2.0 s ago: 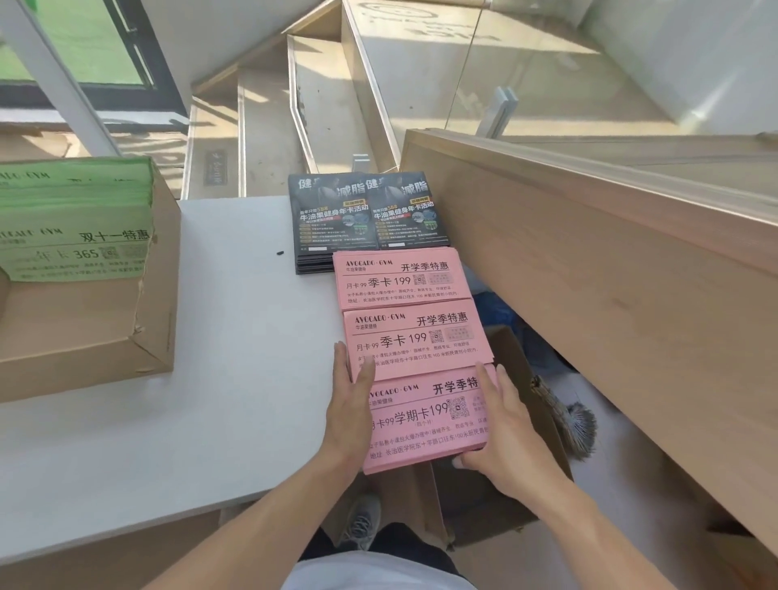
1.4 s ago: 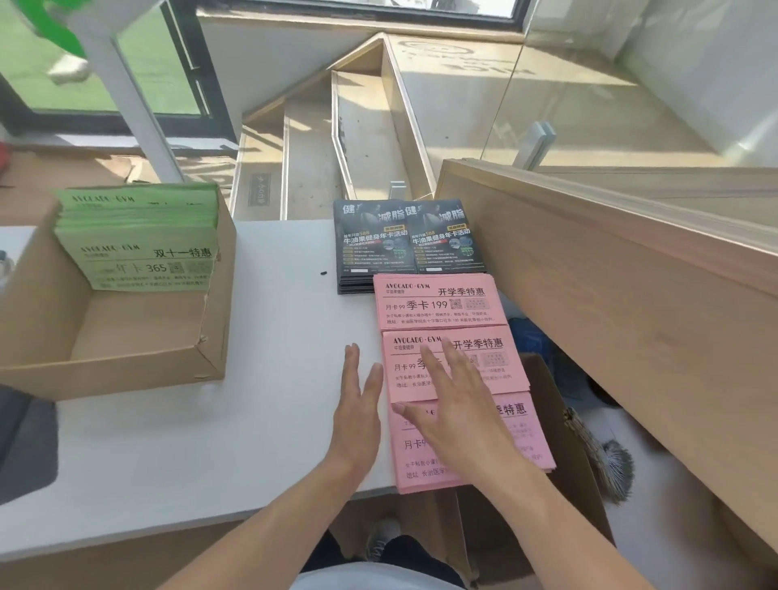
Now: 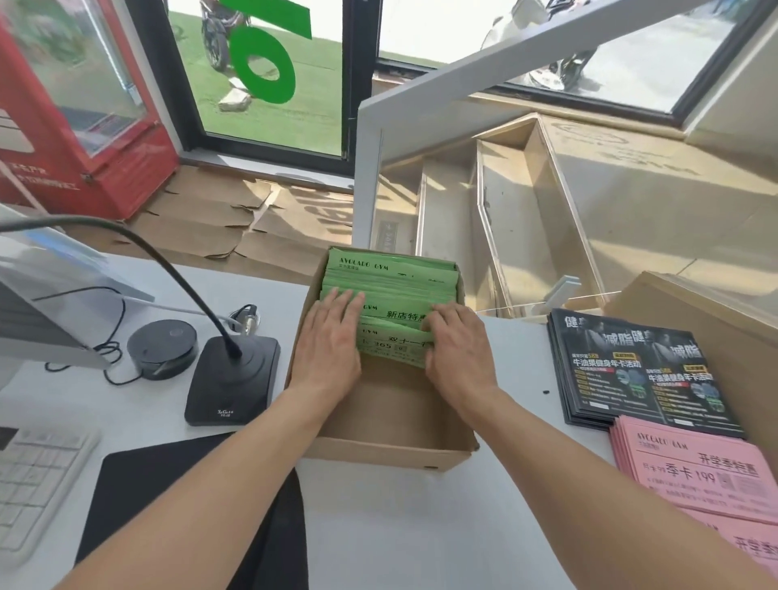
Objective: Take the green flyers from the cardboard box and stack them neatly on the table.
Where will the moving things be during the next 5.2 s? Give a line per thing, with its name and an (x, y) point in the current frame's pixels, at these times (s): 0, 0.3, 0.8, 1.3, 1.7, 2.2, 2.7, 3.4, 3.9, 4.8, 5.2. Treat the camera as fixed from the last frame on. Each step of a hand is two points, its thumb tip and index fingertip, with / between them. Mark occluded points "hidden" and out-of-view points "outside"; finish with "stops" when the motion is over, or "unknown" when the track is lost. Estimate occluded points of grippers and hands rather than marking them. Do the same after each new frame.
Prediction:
bunch of green 365 flyers: (389, 341) (392, 341) (587, 376) (556, 502) (557, 468) (563, 463) (550, 456) stops
bunch of green 88 flyers: (391, 314) (391, 314) (391, 314) (391, 314) (391, 314) (391, 314) (391, 314) (394, 319) (399, 310) (539, 535) (554, 505)
left hand: (343, 341)/(354, 289) (342, 339)/(356, 306) (511, 389)/(527, 383) (496, 503)/(500, 457) (493, 461)/(486, 401) (521, 475)/(506, 413) (444, 369)/(445, 328) (357, 329)/(354, 282) (360, 319)/(363, 297) (482, 552)/(489, 497) (504, 515)/(497, 458)
right hand: (440, 351)/(426, 329) (440, 344)/(423, 335) (632, 382)/(624, 364) (639, 518)/(623, 497) (597, 508)/(569, 461) (586, 512)/(566, 472) (510, 394)/(496, 355) (440, 343)/(427, 312) (453, 321)/(436, 299) (619, 561)/(614, 503) (633, 521)/(659, 461)

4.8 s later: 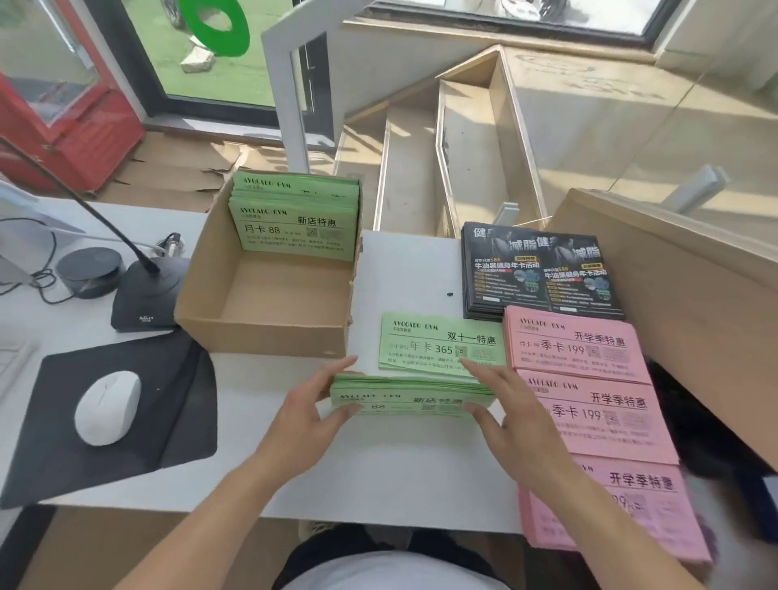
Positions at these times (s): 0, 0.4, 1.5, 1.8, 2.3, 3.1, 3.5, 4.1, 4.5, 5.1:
bunch of green 88 flyers: (413, 395) (432, 375) (443, 345) (442, 344) (443, 350) stops
bunch of green 88 flyers: (294, 230) (294, 230) (294, 230) (294, 230) (294, 230) (294, 230) (294, 231) (299, 213) (415, 299) (426, 392)
left hand: (354, 404)/(358, 361) (373, 375)/(365, 329) (409, 357)/(394, 317) (415, 368)/(412, 340) (324, 279)/(330, 254) (269, 243)/(254, 195) (259, 244)/(261, 203) (255, 236)/(262, 210) (353, 293)/(357, 281) (374, 394)/(370, 351)
right hand: (469, 404)/(463, 358) (490, 377)/(509, 325) (459, 375)/(450, 346) (455, 364)/(447, 340) (376, 279)/(365, 251) (339, 242)/(329, 206) (337, 247)/(326, 236) (343, 210)/(333, 198) (458, 302)/(448, 288) (484, 399)/(475, 374)

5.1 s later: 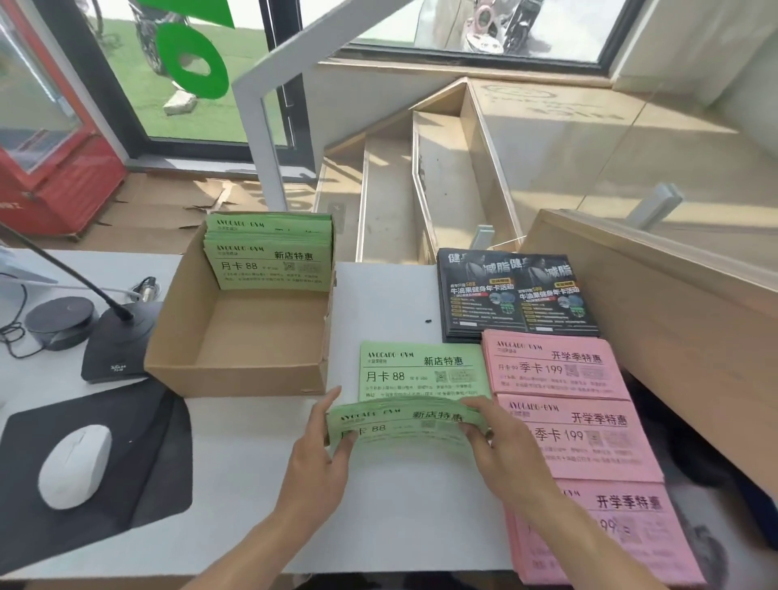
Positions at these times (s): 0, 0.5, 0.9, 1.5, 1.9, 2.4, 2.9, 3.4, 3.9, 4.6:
bunch of green 88 flyers: (407, 423) (414, 370) (422, 371) stops
bunch of green 88 flyers: (269, 264) (269, 264) (269, 264) (269, 264) (269, 264) (269, 264) (274, 268) (273, 268) (300, 264) (407, 453)
left hand: (354, 431)/(346, 387) (373, 370)/(353, 322) (391, 373)/(358, 339) (365, 339)/(363, 303) (239, 301)/(221, 253) (250, 288)/(227, 228) (245, 285)/(235, 236) (238, 285)/(235, 245) (244, 271)/(228, 243) (352, 444)/(357, 432)
right hand: (466, 427)/(454, 402) (465, 370)/(454, 336) (438, 406)/(428, 375) (399, 356)/(391, 335) (311, 283)/(294, 253) (310, 273)/(297, 244) (316, 277)/(293, 253) (311, 279)/(295, 271) (353, 259)/(331, 243) (468, 453)/(446, 423)

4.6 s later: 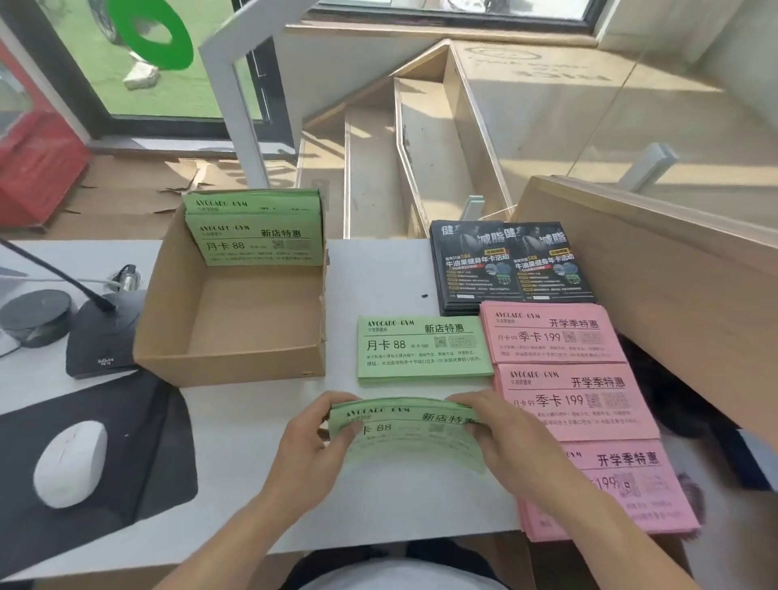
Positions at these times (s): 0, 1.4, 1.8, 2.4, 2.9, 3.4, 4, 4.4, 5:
bunch of green 88 flyers: (411, 428) (425, 415) stops
bunch of green 88 flyers: (255, 240) (255, 240) (255, 240) (255, 240) (258, 241) (256, 241) (378, 295) (410, 393) (405, 400)
left hand: (357, 424)/(362, 412) (382, 433)/(366, 386) (372, 405)/(373, 374) (242, 267)/(222, 214) (239, 264)/(217, 213) (212, 259)/(213, 229) (322, 308)/(319, 288) (379, 403)/(373, 384) (355, 414)/(347, 376)
right hand: (473, 424)/(450, 397) (452, 463)/(435, 429) (414, 393)/(400, 366) (297, 256)/(283, 214) (300, 250)/(280, 223) (298, 243)/(274, 227) (439, 282)/(415, 261) (475, 391)/(452, 371) (466, 409)/(454, 373)

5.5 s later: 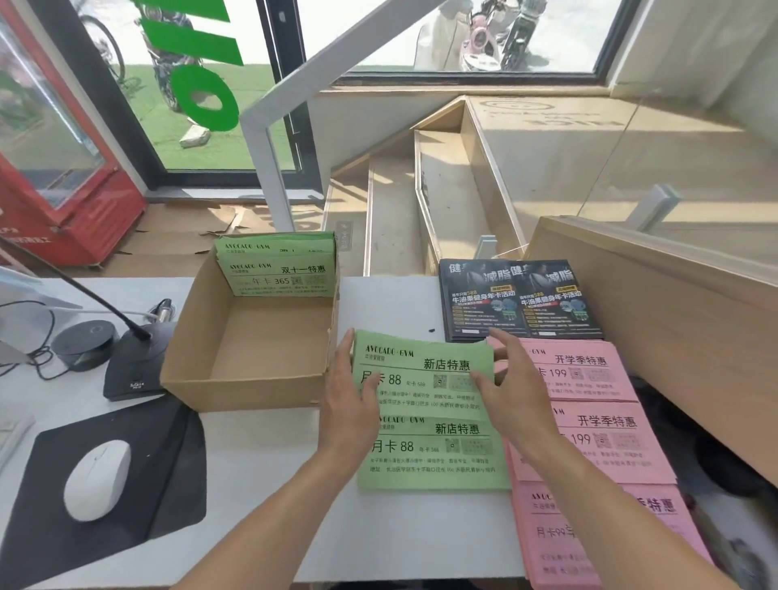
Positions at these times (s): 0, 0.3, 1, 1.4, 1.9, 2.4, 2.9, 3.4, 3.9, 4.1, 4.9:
bunch of green 365 flyers: (278, 277) (278, 277) (278, 277) (278, 277) (278, 277) (278, 277) (274, 275) (276, 279) (288, 259) (359, 317) (424, 460)
left hand: (374, 375)/(353, 330) (372, 379)/(351, 338) (394, 391)/(375, 353) (395, 404)/(403, 377) (245, 293)/(246, 261) (265, 295)/(259, 255) (245, 293)/(245, 255) (242, 293)/(242, 252) (241, 284)/(250, 255) (301, 324)/(309, 314) (384, 470)/(354, 422)
right hand: (473, 372)/(487, 331) (468, 371)/(466, 333) (438, 398)/(440, 370) (429, 388)/(424, 376) (312, 311)/(304, 280) (305, 275)/(299, 238) (317, 284)/(298, 247) (314, 285)/(300, 273) (328, 254)/(310, 239) (399, 314)/(387, 297) (415, 512)/(413, 465)

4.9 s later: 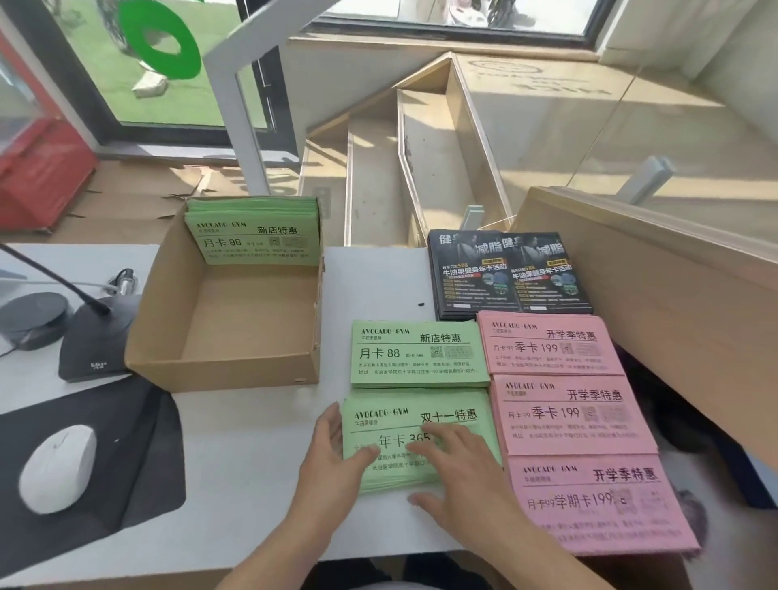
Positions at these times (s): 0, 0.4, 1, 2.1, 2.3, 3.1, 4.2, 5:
bunch of green 88 flyers: (254, 240) (254, 240) (254, 240) (275, 256) (276, 258) (339, 250) (418, 425) (435, 419)
left hand: (375, 450)/(343, 401) (385, 424)/(358, 384) (277, 321)/(271, 294) (229, 253)/(209, 209) (229, 254)/(213, 212) (242, 235)/(238, 213) (384, 430)/(351, 390) (354, 382)/(354, 352)
right hand: (408, 490)/(405, 443) (422, 460)/(421, 422) (330, 328)/(324, 300) (300, 253)/(286, 237) (295, 258)/(280, 230) (361, 229)/(348, 198) (408, 470)/(415, 427) (389, 409)/(390, 386)

